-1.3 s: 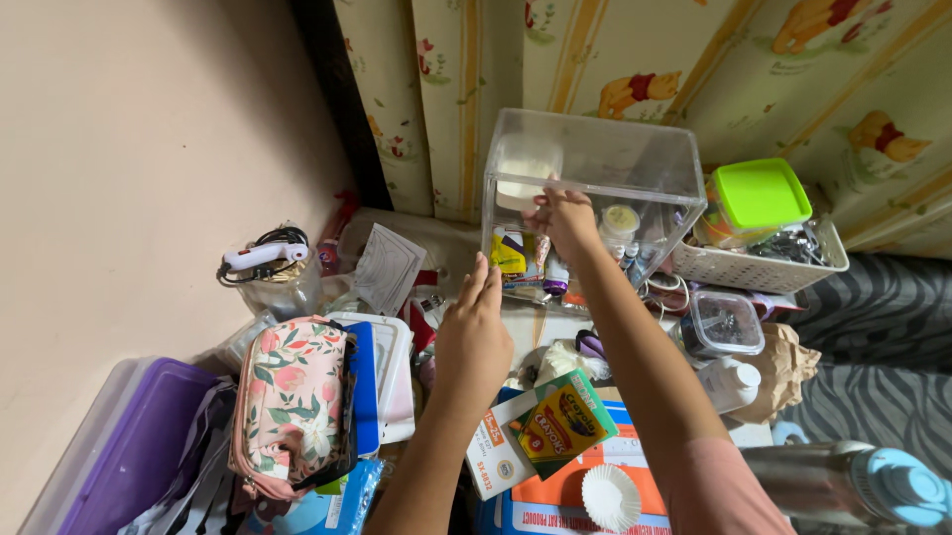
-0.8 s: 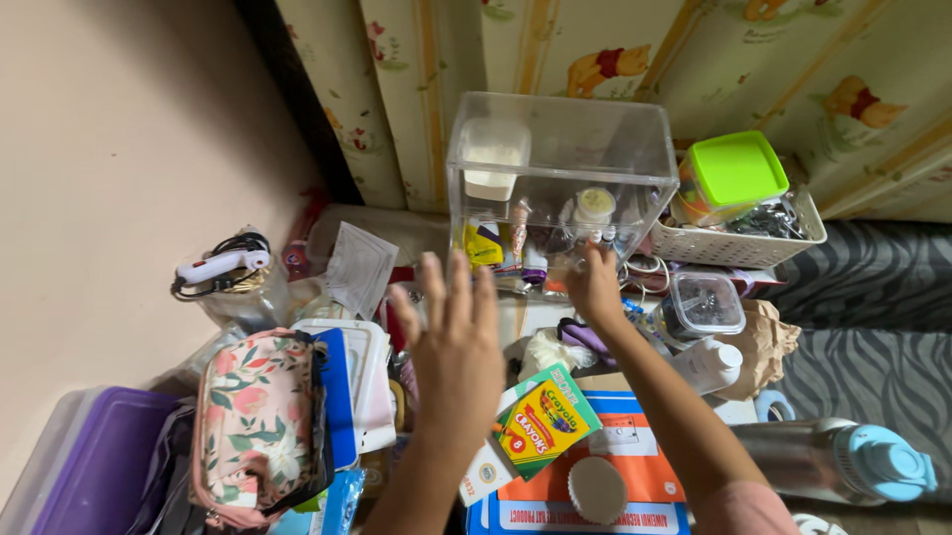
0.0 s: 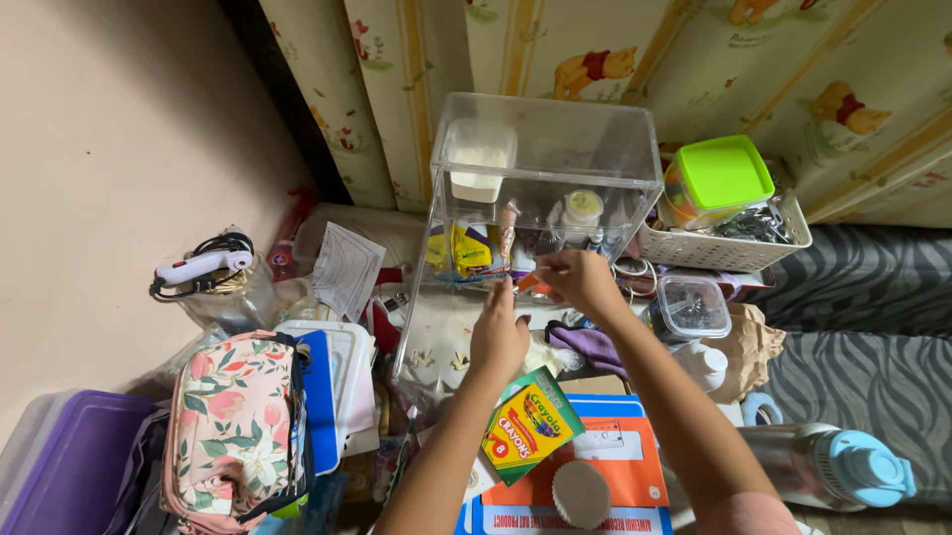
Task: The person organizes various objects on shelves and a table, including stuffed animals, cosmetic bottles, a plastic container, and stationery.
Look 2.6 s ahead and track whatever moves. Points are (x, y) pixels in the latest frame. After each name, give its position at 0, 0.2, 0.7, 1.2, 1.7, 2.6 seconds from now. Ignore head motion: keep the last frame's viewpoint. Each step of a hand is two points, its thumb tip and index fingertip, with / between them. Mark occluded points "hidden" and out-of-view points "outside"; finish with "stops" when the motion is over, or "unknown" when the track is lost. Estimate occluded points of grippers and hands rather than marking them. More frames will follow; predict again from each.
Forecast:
small orange bottle with white cap: (531, 282) (515, 289) (513, 292) (512, 291) (501, 286) (497, 286)
small white-capped bottle: hidden hidden hidden hidden (523, 209) (473, 204)
left hand: (521, 317)/(507, 277) (523, 304)/(508, 289) (524, 303)/(510, 304) (520, 301)/(507, 297) (512, 297)/(496, 288) (507, 293)/(493, 285)
right hand: (544, 272)/(546, 265) (526, 275)/(528, 269) (550, 268)/(572, 231) (567, 263)/(580, 238) (522, 209)/(528, 193) (465, 209)/(471, 187)

